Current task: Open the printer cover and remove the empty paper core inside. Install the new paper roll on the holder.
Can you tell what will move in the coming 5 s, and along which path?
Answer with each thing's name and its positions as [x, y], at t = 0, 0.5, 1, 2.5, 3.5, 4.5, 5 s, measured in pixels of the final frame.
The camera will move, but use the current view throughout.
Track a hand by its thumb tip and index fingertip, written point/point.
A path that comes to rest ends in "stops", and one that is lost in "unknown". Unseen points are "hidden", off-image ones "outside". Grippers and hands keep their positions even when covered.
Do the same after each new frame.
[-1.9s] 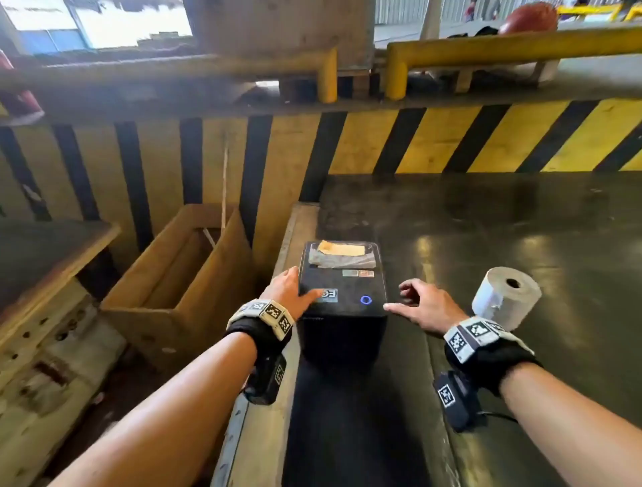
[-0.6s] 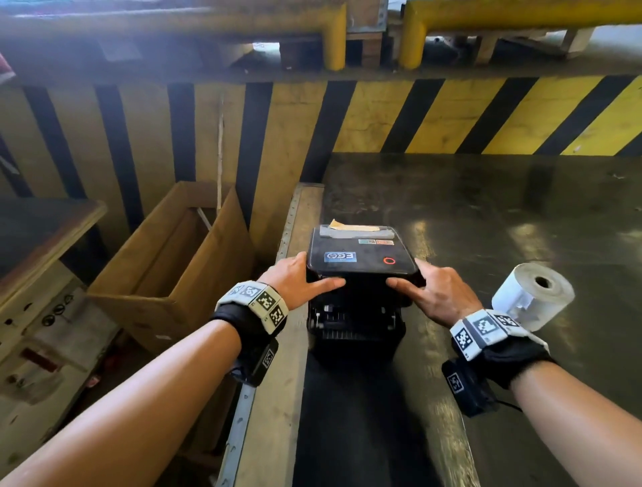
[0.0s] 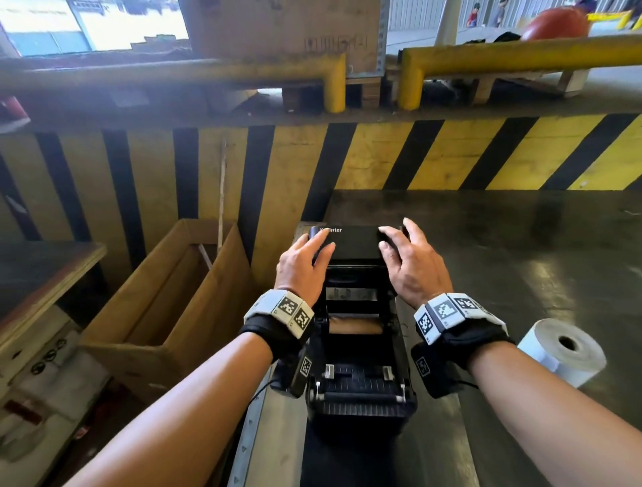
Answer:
brown cardboard core: [355, 325] [355, 325] [355, 325] [566, 403] [622, 452] [539, 439] [552, 457]
black roll holder spindle: [385, 325] [385, 325] [385, 325] [625, 425] outside outside [631, 469]
black holder end disc: [326, 325] [326, 325] [326, 325] [521, 391] [494, 443] hidden hidden
left hand: [332, 244]/[325, 228] [329, 221]/[327, 211] [327, 315]/[318, 286] [515, 389]/[510, 355] [497, 463]/[473, 421] [526, 457]/[507, 427] [540, 474]/[518, 444]
right hand: [380, 246]/[381, 229] [375, 230]/[378, 213] [389, 307]/[400, 285] [622, 398]/[609, 401] outside outside outside

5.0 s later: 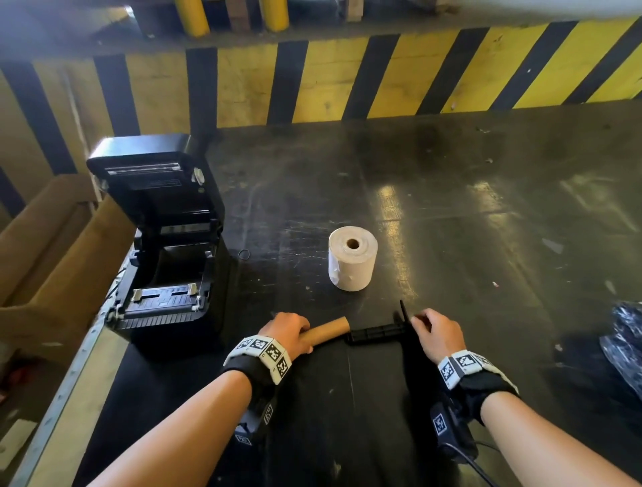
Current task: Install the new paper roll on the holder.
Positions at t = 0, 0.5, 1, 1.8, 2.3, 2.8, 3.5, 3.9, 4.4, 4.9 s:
black roll holder spindle: [383, 331] [367, 337] [367, 337] [367, 337] [367, 337] [367, 337] [367, 337] [367, 337] [380, 332] [380, 335]
white paper roll: [352, 258] [345, 259] [343, 264] [346, 231] [321, 293] [303, 301] [306, 288] [307, 285] [310, 261] [295, 278]
small white sticker scrap: hidden hidden hidden [350, 232] [320, 290] [324, 292] [364, 285] [363, 290] [369, 294] [369, 294]
left hand: [311, 345]/[308, 328] [321, 260]/[329, 240] [318, 263]/[331, 239] [330, 209]/[321, 195] [300, 271]/[299, 266] [287, 278]/[281, 274] [302, 265]/[295, 257] [303, 263]/[297, 251] [301, 239]/[295, 230] [283, 259]/[275, 246]
right hand: [412, 318]/[414, 322] [331, 262]/[343, 229] [333, 265]/[337, 237] [372, 215]/[361, 221] [317, 278]/[317, 264] [330, 279]/[333, 279] [366, 286]/[363, 283] [365, 290]/[374, 285] [402, 315]/[413, 313] [402, 328]/[408, 318]

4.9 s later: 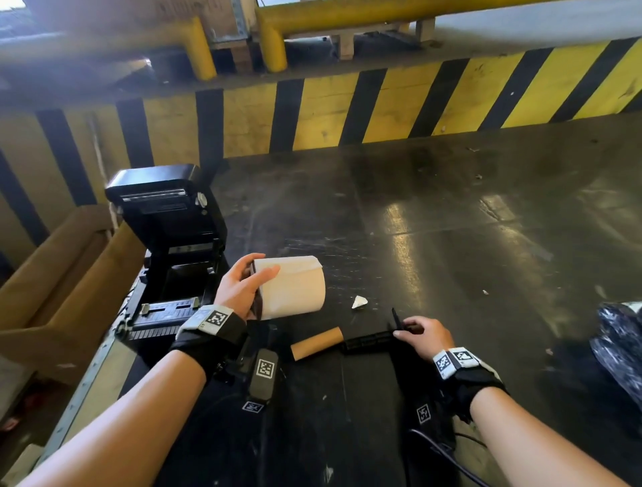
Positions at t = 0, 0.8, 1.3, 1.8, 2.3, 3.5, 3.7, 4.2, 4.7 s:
black roll holder spindle: [374, 341] [405, 234] [404, 228] [389, 225] [381, 230] [275, 304] [259, 315] [281, 325] [287, 330]
white paper roll: [289, 287] [322, 237] [318, 236] [308, 231] [310, 238] [298, 297] [301, 311] [323, 327] [331, 334]
left hand: [276, 267]/[270, 256] [301, 215]/[299, 206] [295, 213]/[300, 202] [283, 212]/[288, 200] [287, 216]/[294, 203] [276, 281]/[275, 259] [256, 288]/[260, 281] [264, 372]/[255, 339] [266, 362]/[262, 346]
right hand: [394, 334]/[401, 325] [425, 236]/[433, 224] [426, 225]/[434, 210] [410, 223]/[415, 218] [399, 230]/[404, 216] [312, 271]/[306, 265] [315, 286]/[308, 288] [343, 302]/[332, 304] [347, 308]/[337, 301]

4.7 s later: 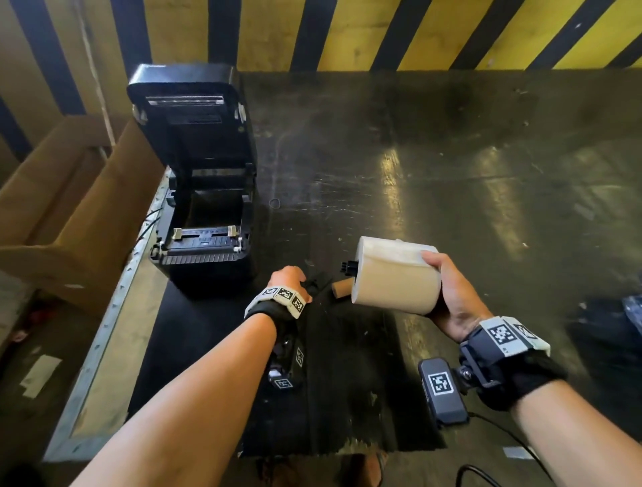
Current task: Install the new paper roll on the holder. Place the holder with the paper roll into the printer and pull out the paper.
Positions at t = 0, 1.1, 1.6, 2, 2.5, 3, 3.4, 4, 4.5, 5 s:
black roll holder spindle: [350, 268] [328, 167] [307, 173] [273, 172] [237, 171] [202, 155] [223, 162] [244, 188] [246, 190] hidden
black holder end disc: [313, 287] [331, 165] [314, 175] [264, 195] [139, 210] [114, 166] [149, 167] [182, 190] [187, 193] hidden
white paper roll: [396, 275] [382, 184] [367, 177] [315, 190] [193, 186] [160, 161] [187, 165] [214, 192] stops
left hand: [309, 298]/[302, 282] [315, 167]/[329, 155] [318, 145]/[330, 155] [283, 169]/[291, 167] [145, 190]/[164, 184] [121, 168]/[129, 141] [157, 173]/[159, 144] [190, 200]/[182, 173] [195, 207]/[186, 176] [192, 203]/[182, 200]
right hand: [420, 251]/[403, 243] [419, 157]/[398, 157] [396, 149]/[395, 130] [336, 161]/[339, 129] [228, 157]/[230, 148] [204, 149]/[202, 151] [224, 167]/[228, 161] [247, 191]/[251, 187] [251, 192]/[254, 193] [226, 203]/[247, 214]

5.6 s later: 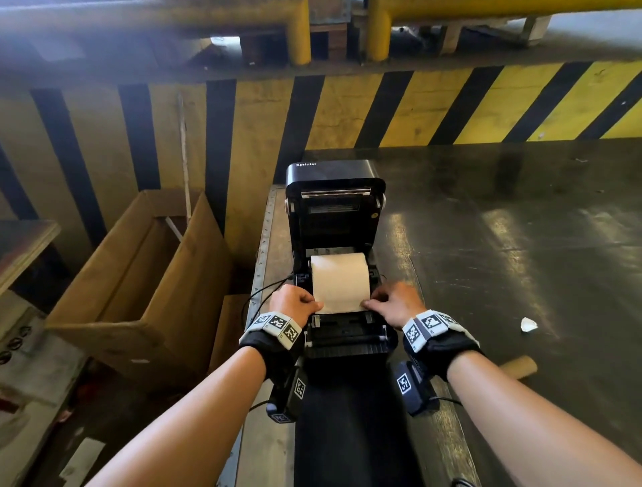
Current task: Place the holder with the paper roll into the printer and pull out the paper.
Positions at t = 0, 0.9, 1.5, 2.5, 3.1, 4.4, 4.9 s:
left hand: [323, 302]/[317, 308] [321, 309]/[316, 309] [321, 312]/[313, 311] [320, 312]/[315, 308] [318, 314]/[311, 304] [334, 351]/[331, 347] [334, 359]/[332, 351]
right hand: [362, 300]/[369, 302] [363, 300]/[366, 302] [362, 302]/[366, 304] [364, 305]/[365, 307] [363, 304]/[371, 302] [371, 365]/[373, 356] [376, 366]/[375, 363]

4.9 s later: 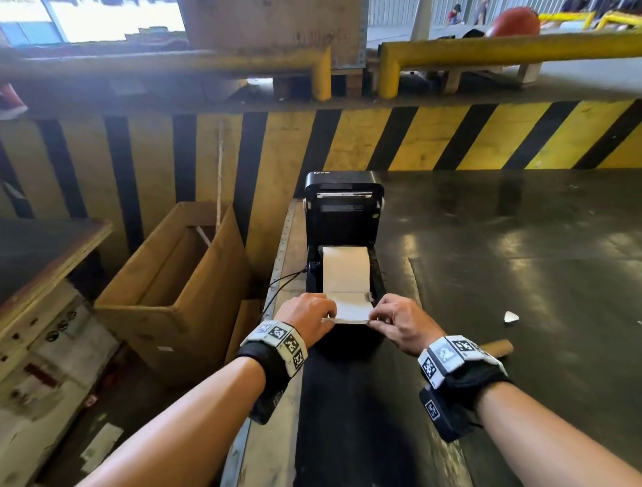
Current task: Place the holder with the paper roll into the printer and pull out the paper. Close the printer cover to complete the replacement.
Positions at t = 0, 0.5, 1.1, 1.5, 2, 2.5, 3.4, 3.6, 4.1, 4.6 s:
black printer cover: [344, 207] [344, 207] [344, 207] [342, 204] [344, 204] [350, 244] [347, 267] stops
left hand: [335, 316]/[334, 313] [335, 329]/[332, 327] [305, 171]/[291, 167] [319, 172]/[303, 171] [320, 185]/[306, 179] [328, 246]/[310, 231] [339, 287]/[316, 266] stops
right hand: [368, 322]/[368, 323] [373, 325]/[374, 325] [379, 190]/[382, 190] [366, 174]/[375, 170] [368, 186]/[379, 176] [373, 261]/[389, 232] [367, 294]/[388, 264] stops

